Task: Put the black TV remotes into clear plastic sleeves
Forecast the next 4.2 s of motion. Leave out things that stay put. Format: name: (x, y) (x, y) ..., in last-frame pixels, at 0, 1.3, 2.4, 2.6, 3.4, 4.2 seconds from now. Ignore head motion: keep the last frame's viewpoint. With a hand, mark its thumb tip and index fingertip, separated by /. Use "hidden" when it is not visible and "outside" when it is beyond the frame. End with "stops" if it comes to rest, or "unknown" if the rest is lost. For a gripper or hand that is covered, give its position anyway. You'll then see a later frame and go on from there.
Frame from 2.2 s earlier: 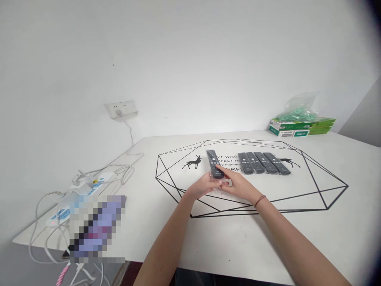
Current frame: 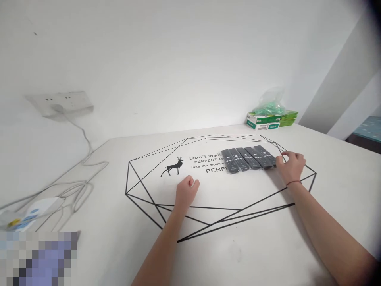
black TV remote: (230, 160) (230, 160) (203, 175) (203, 170) (205, 172) (197, 183)
clear plastic sleeve: (230, 160) (230, 160) (203, 175) (202, 175) (192, 136) (163, 176)
left hand: (196, 183)/(190, 188) (195, 184)/(188, 188) (192, 176)/(201, 180) (201, 183)/(203, 179) (199, 155)/(194, 143) (170, 178)/(166, 176)
right hand: (280, 157)/(281, 154) (209, 173)/(213, 185) (202, 179)/(198, 183) (201, 188)/(199, 187) (214, 174)/(203, 184) (200, 191)/(196, 196)

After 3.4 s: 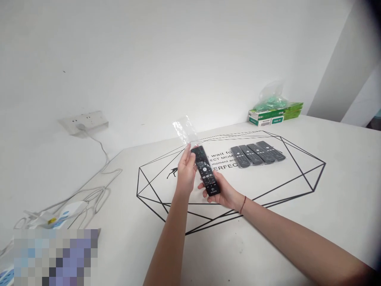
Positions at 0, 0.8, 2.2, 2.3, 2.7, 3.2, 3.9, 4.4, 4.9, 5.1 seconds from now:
black TV remote: (205, 170) (199, 181) (205, 174) (205, 174) (200, 172) (199, 173) (191, 182) (190, 182) (185, 169) (185, 171)
clear plastic sleeve: (188, 137) (168, 176) stops
black battery cover: hidden hidden hidden hidden (206, 186) (205, 189) (208, 190) (207, 193) (202, 197) (196, 202)
left hand: (195, 153)/(191, 143) (175, 178)/(172, 177) (200, 172)/(210, 174) (199, 172)/(210, 174) (199, 172)/(206, 170) (198, 172)/(204, 172) (190, 178)/(189, 177) (192, 189)/(190, 181) (187, 177)/(185, 175) (182, 175)/(182, 173)
right hand: (212, 171)/(202, 180) (200, 187)/(198, 192) unknown

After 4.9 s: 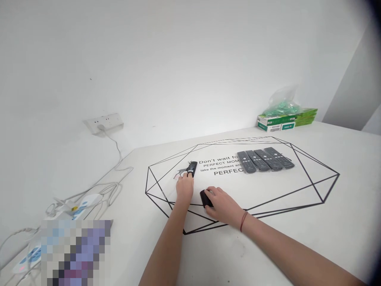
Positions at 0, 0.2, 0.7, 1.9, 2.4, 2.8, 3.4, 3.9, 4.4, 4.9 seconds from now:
black TV remote: (246, 162) (246, 162) (246, 162) (246, 162) (246, 162) (240, 165) (218, 160) (207, 155) (206, 173) (201, 181)
clear plastic sleeve: (246, 162) (246, 162) (246, 162) (246, 162) (246, 162) (240, 165) (218, 160) (206, 153) (190, 144) (173, 162)
black battery cover: (206, 199) (201, 203) (187, 198) (187, 194) stops
left hand: (193, 178)/(191, 176) (188, 176)/(188, 174) (175, 187)/(180, 182) (179, 188)/(183, 183) (178, 185)/(182, 179) (190, 179)/(194, 174) (220, 166)/(223, 169) (211, 166)/(211, 159) (198, 162)/(193, 153) (174, 161)/(170, 158)
right hand: (208, 205)/(205, 198) (201, 210)/(200, 200) (189, 206)/(186, 197) (184, 202)/(181, 192) (228, 170)/(231, 163) (240, 176)/(243, 173) (219, 181)/(224, 169) (212, 189)/(213, 185) (211, 188)/(210, 187) (209, 190)/(211, 197)

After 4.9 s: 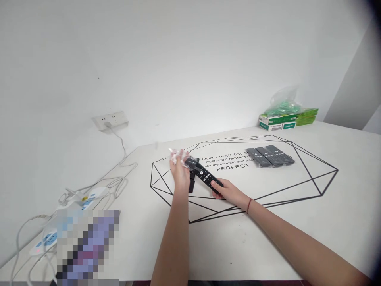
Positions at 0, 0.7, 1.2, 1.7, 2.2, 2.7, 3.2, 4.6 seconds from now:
black TV remote: (204, 175) (213, 169) (214, 169) (216, 163) (215, 166) (207, 162) (211, 175) (203, 165)
clear plastic sleeve: (177, 156) (179, 173) (178, 173) (181, 175) stops
black battery cover: hidden hidden hidden hidden (220, 178) (215, 177) (226, 177) (210, 188)
left hand: (179, 155)/(174, 152) (180, 173)/(179, 168) (183, 171)/(177, 170) (215, 165)/(214, 160) (216, 168)/(219, 169) (206, 163)/(209, 160) (210, 174)/(208, 173) (193, 177)/(194, 176)
right hand: (212, 182)/(213, 190) (216, 174)/(216, 184) (217, 173)/(216, 184) (217, 177)/(217, 167) (219, 170)/(217, 177) (218, 175)/(219, 181) (226, 177)/(229, 180) (212, 193)/(207, 185)

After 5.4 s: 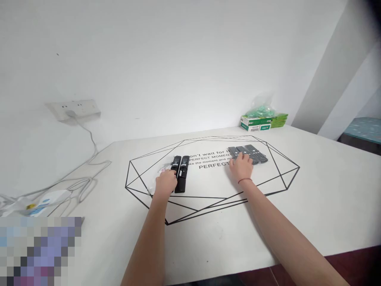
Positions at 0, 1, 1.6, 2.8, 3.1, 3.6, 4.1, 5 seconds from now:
black TV remote: (235, 153) (197, 160) (194, 157) (193, 176) (193, 175) (193, 175) (208, 163) (202, 166)
clear plastic sleeve: (235, 153) (197, 162) (193, 154) (147, 156) (158, 170) (157, 171) (159, 175) (159, 175)
left hand: (174, 176)/(177, 175) (197, 164)/(200, 164) (199, 165)/(190, 153) (152, 161)/(150, 159) (163, 171)/(160, 167) (159, 172)/(162, 170) (198, 160)/(200, 166) (202, 168)/(205, 168)
right hand: (233, 160)/(238, 156) (197, 179)/(201, 170) (198, 173)/(194, 174) (192, 192)/(195, 188) (193, 191)/(196, 188) (192, 190)/(197, 188) (212, 165)/(208, 172) (202, 171)/(204, 176)

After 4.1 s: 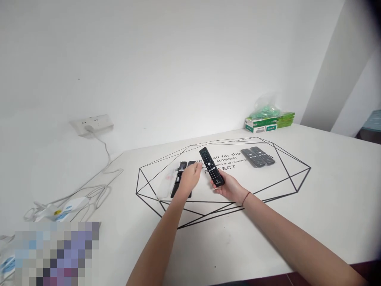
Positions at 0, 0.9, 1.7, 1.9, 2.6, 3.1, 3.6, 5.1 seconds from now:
black TV remote: (211, 167) (205, 167) (203, 174) (205, 179) (199, 170) (197, 173) stops
black TV remote: (253, 157) (253, 157) (253, 157) (253, 157) (253, 157) (253, 157) (253, 157) (200, 156)
clear plastic sleeve: (253, 157) (253, 157) (253, 157) (253, 157) (253, 157) (253, 157) (253, 157) (200, 156)
black battery cover: hidden (211, 183) (221, 178) (221, 179) (218, 183) (205, 191) (197, 190) (197, 190)
left hand: (202, 164)/(204, 170) (207, 172)/(210, 172) (203, 174)/(198, 167) (205, 179)/(204, 178) (202, 184)/(199, 186) (190, 173)/(191, 177) (188, 175)/(190, 176) (200, 168)/(197, 161)
right hand: (216, 169)/(213, 176) (207, 175)/(209, 180) (218, 177)/(218, 176) (219, 177)/(219, 177) (215, 186)/(216, 184) (207, 199)/(203, 190) (215, 173)/(215, 166) (206, 179)/(207, 180)

